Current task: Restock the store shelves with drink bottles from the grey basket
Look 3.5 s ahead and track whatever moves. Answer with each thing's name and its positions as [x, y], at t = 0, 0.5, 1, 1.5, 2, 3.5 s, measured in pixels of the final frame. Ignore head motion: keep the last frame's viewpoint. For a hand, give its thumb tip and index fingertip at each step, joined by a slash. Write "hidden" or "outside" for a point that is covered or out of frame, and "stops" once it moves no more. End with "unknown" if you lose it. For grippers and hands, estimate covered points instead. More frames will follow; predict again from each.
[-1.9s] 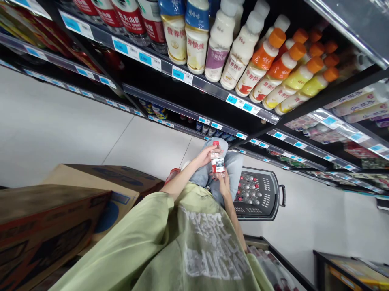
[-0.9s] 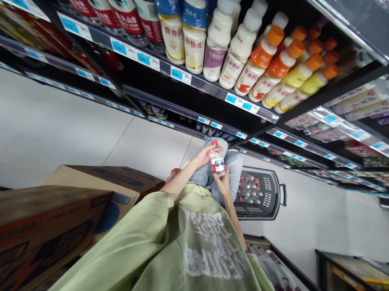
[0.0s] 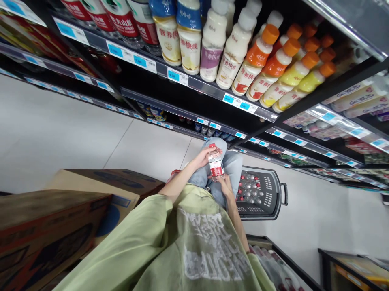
right hand: [217, 175]/[210, 177] [215, 174]/[210, 177] [211, 178]/[212, 174] [209, 178]/[213, 173] [211, 176]/[216, 173] [212, 176]/[220, 170]

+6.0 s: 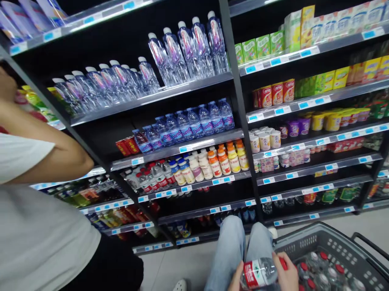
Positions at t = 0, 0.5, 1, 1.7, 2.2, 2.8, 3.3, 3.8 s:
small water bottle with red cap and red-white label: hidden [302, 262] outside [350, 284] [342, 248] [340, 247] [333, 247] [330, 247]

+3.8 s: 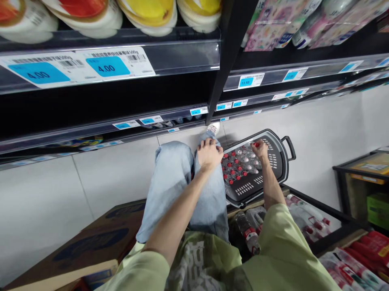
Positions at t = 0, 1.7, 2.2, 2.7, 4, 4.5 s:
left hand: [216, 147]/[216, 144] [215, 148]/[216, 145] [215, 147]/[215, 145] [216, 148]/[215, 146] [204, 152]/[206, 156] [198, 163]/[199, 161]

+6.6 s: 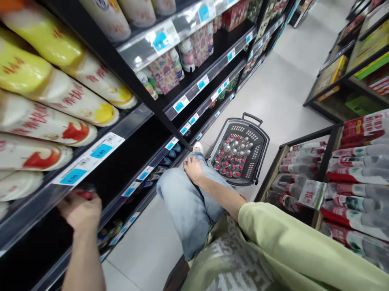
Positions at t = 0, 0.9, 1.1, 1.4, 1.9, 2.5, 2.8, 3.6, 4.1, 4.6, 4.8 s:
small water bottle with red cap and red-white label: hidden [188, 171] [178, 185] [171, 192] [174, 181] [176, 179] [176, 180] [176, 179] [175, 180] [181, 170] [179, 170]
right hand: [187, 165]/[186, 163] [189, 176]/[188, 161] [187, 187]/[184, 176] [182, 200]/[180, 185] [181, 193]/[181, 179] [181, 191]/[183, 178] [182, 192]/[183, 178] [182, 191]/[183, 177] [181, 191]/[182, 178] [183, 182]/[185, 166] [183, 182]/[185, 166]

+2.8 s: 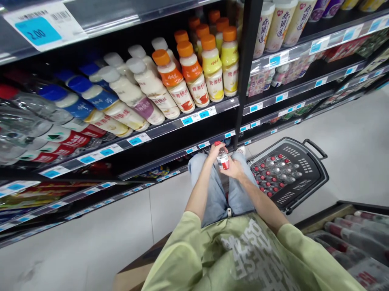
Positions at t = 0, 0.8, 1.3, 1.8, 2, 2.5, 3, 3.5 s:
small water bottle with red cap and red-white label: [222, 158] [223, 157] [222, 157] [229, 152] [228, 152] stops
right hand: [221, 169]/[226, 160] [221, 168]/[226, 160] [220, 168]/[225, 160] [226, 163]/[232, 153] [225, 162]/[232, 152] [224, 163]/[229, 154] stops

